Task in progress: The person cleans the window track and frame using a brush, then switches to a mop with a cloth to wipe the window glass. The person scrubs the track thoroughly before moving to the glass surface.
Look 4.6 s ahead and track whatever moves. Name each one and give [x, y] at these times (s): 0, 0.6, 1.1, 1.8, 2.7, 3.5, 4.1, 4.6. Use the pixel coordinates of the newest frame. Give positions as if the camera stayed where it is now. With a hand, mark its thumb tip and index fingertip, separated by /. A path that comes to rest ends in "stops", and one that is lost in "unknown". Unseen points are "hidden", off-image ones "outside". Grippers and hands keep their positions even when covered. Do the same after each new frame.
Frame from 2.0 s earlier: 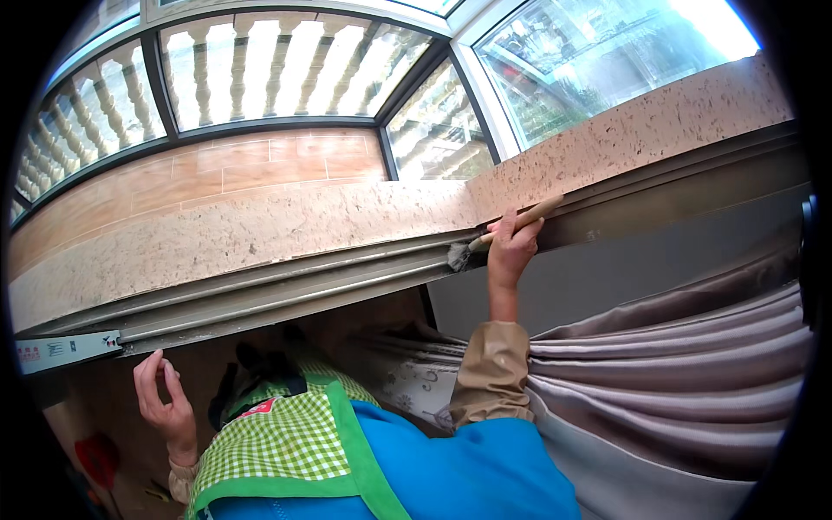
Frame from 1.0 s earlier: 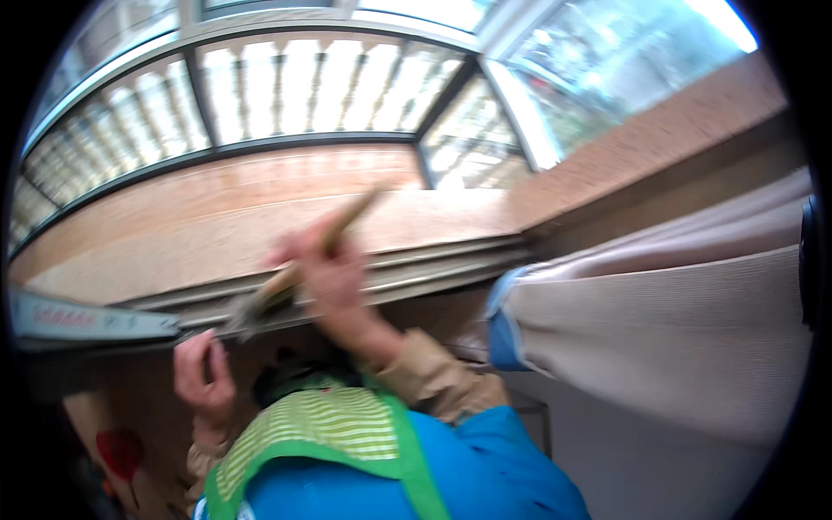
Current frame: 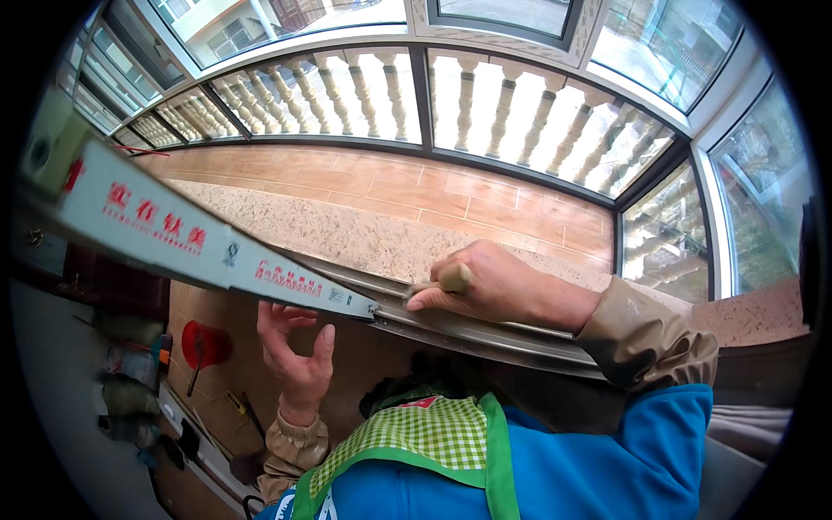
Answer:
wooden-handled paint brush: [445, 282] [228, 211] [333, 248] [260, 258] [308, 236] [413, 177] [585, 197] [646, 504]
sliding glass window sash with printed edge: [150, 227] [150, 227] [150, 227] [150, 227] [150, 227] [150, 227] [134, 221] [257, 185]
left hand: [329, 327]/[265, 292] [340, 356]/[280, 324] [350, 328]/[329, 307] [345, 342]/[323, 315] [339, 353]/[301, 329] [319, 348]/[247, 326] [349, 323]/[306, 296] [494, 375]/[488, 342]
right hand: [418, 307]/[438, 292] [225, 217]/[232, 219] [320, 255]/[307, 262] [262, 267]/[257, 265] [292, 241]/[292, 243] [383, 169]/[389, 188] [570, 155]/[540, 166] outside/[658, 496]

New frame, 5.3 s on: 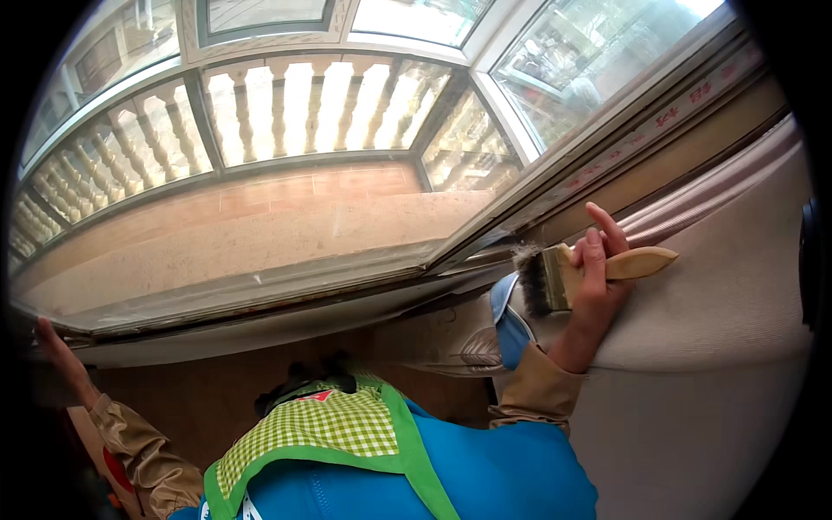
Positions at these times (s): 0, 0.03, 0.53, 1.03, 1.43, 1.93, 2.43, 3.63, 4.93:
wooden-handled paint brush: [585, 270] [588, 274] [599, 275] [473, 314] [280, 381] [100, 378] [52, 348] [84, 310] [26, 280]
sliding glass window sash with printed edge: [293, 156] [300, 157] [325, 166] [184, 146] [77, 173] hidden hidden hidden hidden
left hand: [43, 324]/[37, 319] [43, 321]/[40, 314] [56, 303]/[55, 293] [105, 282]/[86, 265] [91, 292]/[85, 262] [55, 277]/[69, 262] [45, 294]/[55, 287] [46, 297]/[54, 293] unknown
right hand: [587, 230]/[585, 206] [593, 235]/[591, 212] [620, 231]/[612, 212] [474, 308]/[458, 274] [269, 419]/[249, 374] [101, 404]/[85, 380] [48, 347]/[48, 341] [81, 300]/[74, 286] unknown

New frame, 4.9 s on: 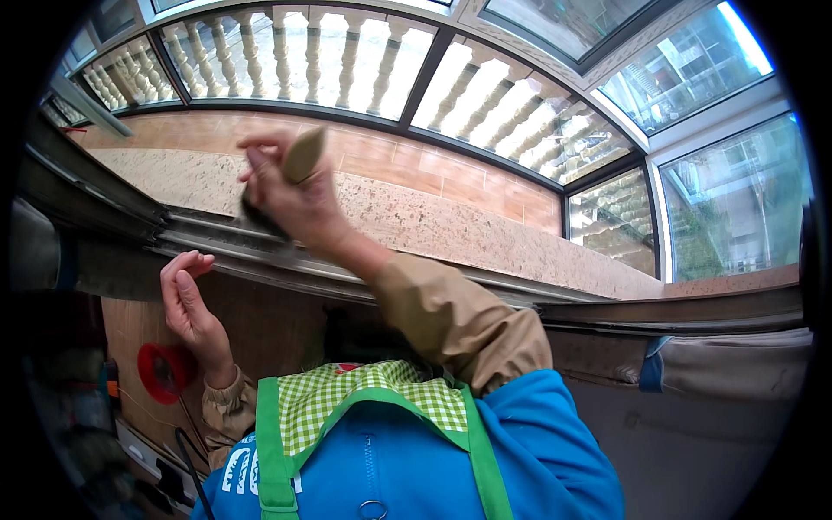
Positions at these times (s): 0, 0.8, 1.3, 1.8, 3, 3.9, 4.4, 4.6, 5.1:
wooden-handled paint brush: [286, 182] [204, 173] [165, 179] [199, 215] [186, 175] [138, 234] [134, 234] [158, 185] [392, 171]
left hand: [180, 270]/[197, 254] [162, 310]/[173, 298] [155, 320]/[161, 312] [170, 344]/[174, 337] [185, 389]/[188, 381] [196, 381]/[201, 374] [193, 370]/[197, 362] [187, 361]/[192, 354] [199, 296]/[205, 289]
right hand: [262, 158]/[253, 152] [163, 175]/[171, 180] [145, 178]/[149, 178] [173, 223]/[180, 223] [150, 204]/[157, 207] [121, 246]/[123, 244] [113, 240]/[111, 237] [122, 198]/[122, 201] [327, 178]/[317, 175]

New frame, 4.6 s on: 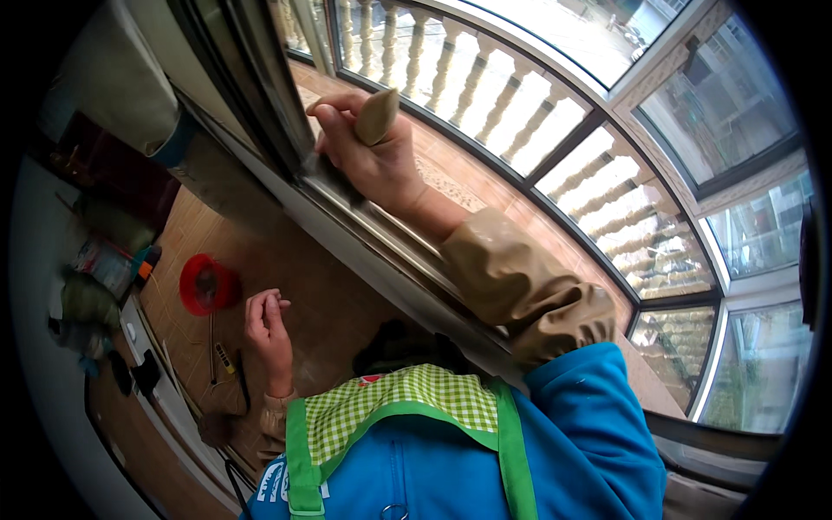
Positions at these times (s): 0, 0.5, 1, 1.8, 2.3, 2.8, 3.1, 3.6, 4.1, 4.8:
wooden-handled paint brush: [361, 136] [580, 245] [592, 380] [462, 335] [562, 358] [566, 377] [533, 345] [539, 340] [545, 340] [571, 322]
left hand: [270, 299]/[277, 294] [327, 251]/[335, 249] [426, 265]/[429, 257] [253, 223]/[260, 210] [459, 315]/[503, 269] [507, 380]/[547, 323] [501, 348]/[519, 317] [506, 349]/[521, 319] [513, 343]/[526, 315] [503, 342]/[527, 316]
right hand: [318, 125]/[313, 127] [534, 225]/[524, 217] [564, 370]/[560, 364] [399, 324]/[417, 321] [532, 341]/[549, 336] [537, 377]/[550, 361] [500, 359]/[512, 338] [521, 347]/[512, 343] [526, 348]/[517, 342] [577, 320]/[566, 298]

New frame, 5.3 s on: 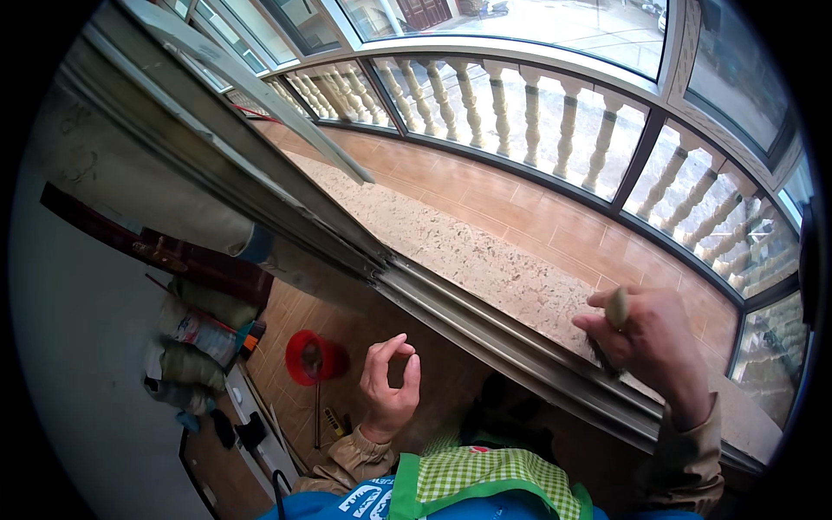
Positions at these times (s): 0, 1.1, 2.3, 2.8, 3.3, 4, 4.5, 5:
wooden-handled paint brush: [611, 328] [393, 142] [365, 233] [392, 294] [445, 153] [329, 122] [448, 118] hidden
left hand: [418, 358]/[411, 338] [487, 341]/[494, 332] [408, 378]/[414, 370] [390, 372]/[392, 365] [320, 269]/[296, 254] [300, 233]/[275, 220] [308, 264]/[283, 241] [568, 380]/[577, 368]
right hand: [583, 322]/[598, 317] [381, 131]/[390, 148] [369, 245]/[385, 238] [370, 307]/[395, 296] [421, 165]/[414, 163] [295, 135]/[287, 131] [414, 131]/[391, 119] unknown

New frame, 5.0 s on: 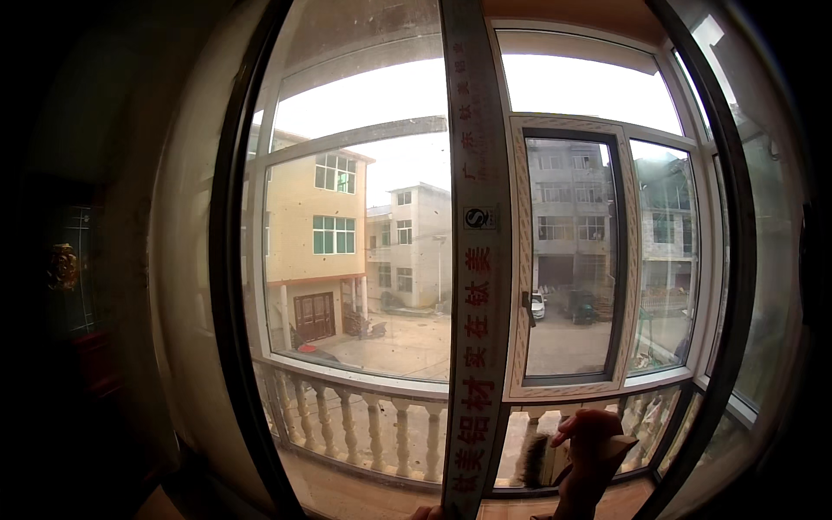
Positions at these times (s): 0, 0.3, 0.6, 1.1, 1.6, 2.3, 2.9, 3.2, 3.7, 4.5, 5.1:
wooden-handled paint brush: [572, 455] [579, 503] outside outside outside [299, 501] [331, 505] [324, 499] hidden hidden hidden
sliding glass window sash with printed edge: [358, 253] [421, 288] [510, 329] [503, 390] [468, 397] [353, 435] [361, 439] [369, 444] [442, 246] [466, 202] [529, 217]
beige floral curtain with blue tieback: [130, 260] [130, 260] [130, 260] [130, 260] [130, 260] [130, 260] [133, 360] [110, 332] [129, 272] [139, 235] [140, 244]
left hand: outside/[453, 514] outside outside/[576, 508] [608, 518]/[625, 493] outside/[635, 510] [225, 479]/[229, 477] [177, 423]/[171, 410] [150, 401]/[134, 388] [168, 365]/[172, 366] [174, 363]/[177, 363] [182, 372]/[184, 371]
right hand: [582, 428]/[587, 415] outside outside outside outside [292, 490]/[307, 465] [319, 492]/[331, 484] [315, 487]/[328, 476] [316, 492]/[338, 482] [320, 484]/[341, 481] [373, 503]/[400, 495]

